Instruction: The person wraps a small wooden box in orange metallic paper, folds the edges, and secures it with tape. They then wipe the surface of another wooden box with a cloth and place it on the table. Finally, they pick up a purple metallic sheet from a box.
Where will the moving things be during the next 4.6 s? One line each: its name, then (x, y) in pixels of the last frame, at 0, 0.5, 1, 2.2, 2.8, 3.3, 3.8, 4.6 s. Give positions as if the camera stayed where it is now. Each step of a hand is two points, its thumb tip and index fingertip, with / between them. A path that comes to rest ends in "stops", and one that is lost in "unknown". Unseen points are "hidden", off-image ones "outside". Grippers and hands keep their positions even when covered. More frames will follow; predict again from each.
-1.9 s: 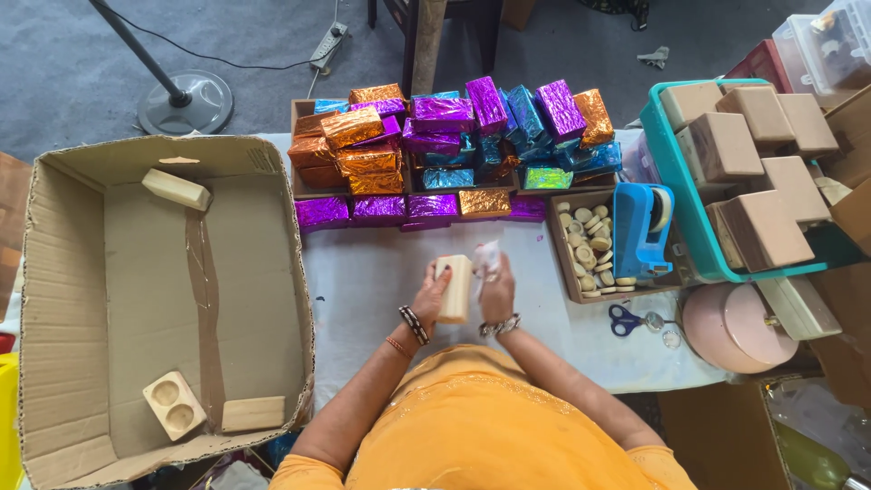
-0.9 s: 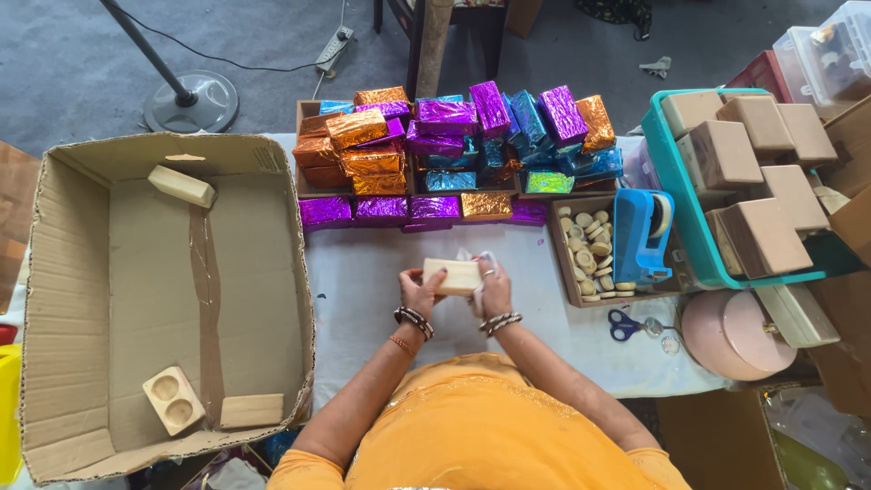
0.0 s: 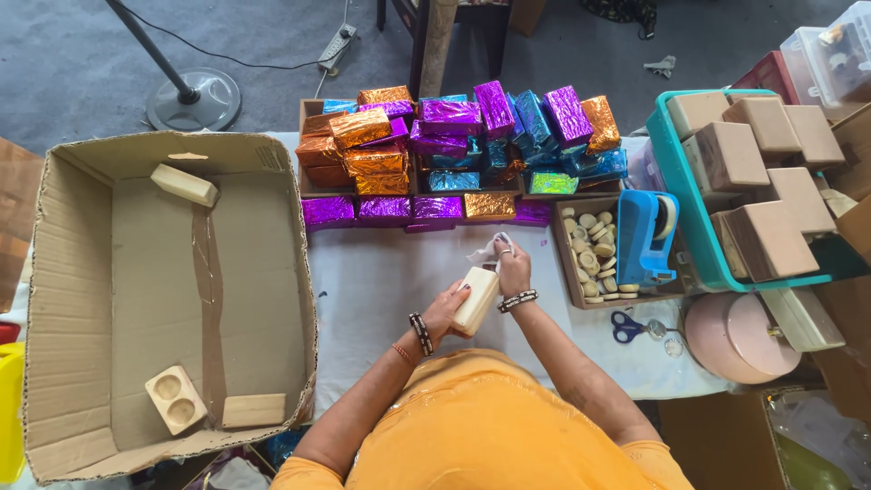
light wooden block: (475, 301) (462, 314) (443, 258) (469, 306) (463, 312) (430, 273) (466, 298) (466, 296)
pale pink cloth: (490, 249) (465, 273) (462, 293) (471, 259) (468, 268) (463, 290) (479, 264) (527, 286)
left hand: (468, 288)/(475, 279) (462, 288)/(466, 294) (438, 259)/(437, 247) (463, 279)/(470, 273) (459, 280)/(467, 275) (412, 255)/(398, 256) (471, 302)/(465, 280) (467, 298)/(463, 281)
right hand: (500, 240)/(491, 241) (468, 269)/(467, 266) (454, 282)/(449, 276) (476, 254)/(473, 254) (471, 267)/(468, 261) (452, 285)/(449, 277) (478, 267)/(481, 256) (522, 291)/(533, 278)

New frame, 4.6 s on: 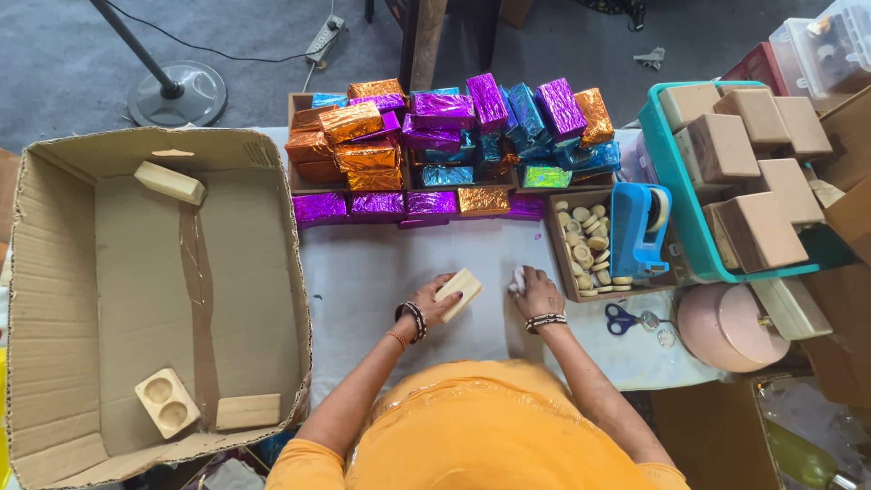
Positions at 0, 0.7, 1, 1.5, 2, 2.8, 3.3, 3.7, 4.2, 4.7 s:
light wooden block: (457, 293) (442, 298) stops
pale pink cloth: (519, 282) (530, 299) stops
left hand: (459, 294)/(454, 278) (436, 319)/(428, 276) (419, 330)/(405, 281) (419, 326)/(405, 283) (419, 328)/(402, 283) (421, 368)/(402, 342) (421, 375)/(397, 348) (412, 379)/(401, 360) outside outside
right hand: (513, 287)/(524, 274) (456, 312)/(457, 277) (512, 310)/(521, 284) (514, 312)/(520, 284) (512, 315)/(517, 287) (516, 322)/(518, 291) (511, 306)/(515, 276) (513, 298)/(517, 268) (511, 291)/(516, 270) (510, 288)/(513, 264)

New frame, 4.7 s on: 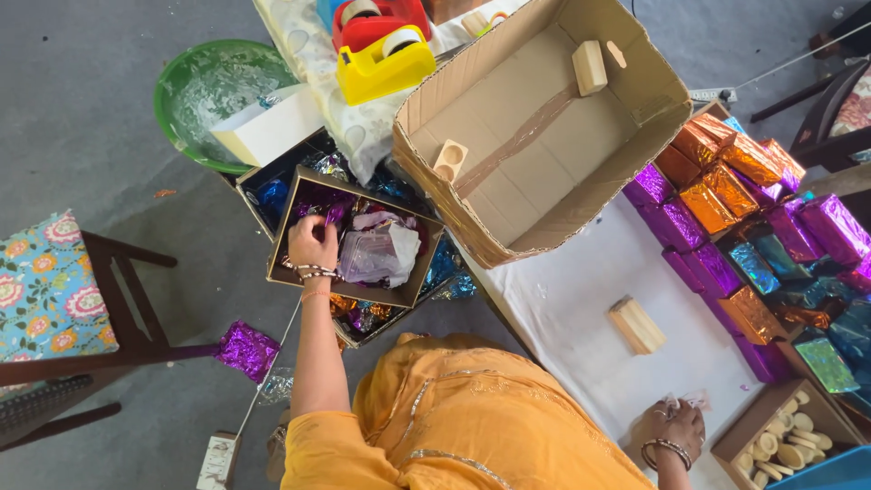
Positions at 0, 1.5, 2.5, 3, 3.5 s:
light wooden block: (636, 325) (686, 392) (688, 407) stops
purple metallic sheet: (331, 215) (577, 348) (583, 343) (602, 373) (630, 392)
left hand: (329, 223)/(323, 222) (551, 313)/(557, 313) (572, 342)/(578, 332) (569, 342)/(573, 342) (611, 368)/(608, 325)
right hand: (659, 405)/(684, 397) (665, 390)/(707, 389) (599, 357)/(595, 350) (610, 380)/(621, 363) (645, 399)/(644, 388)

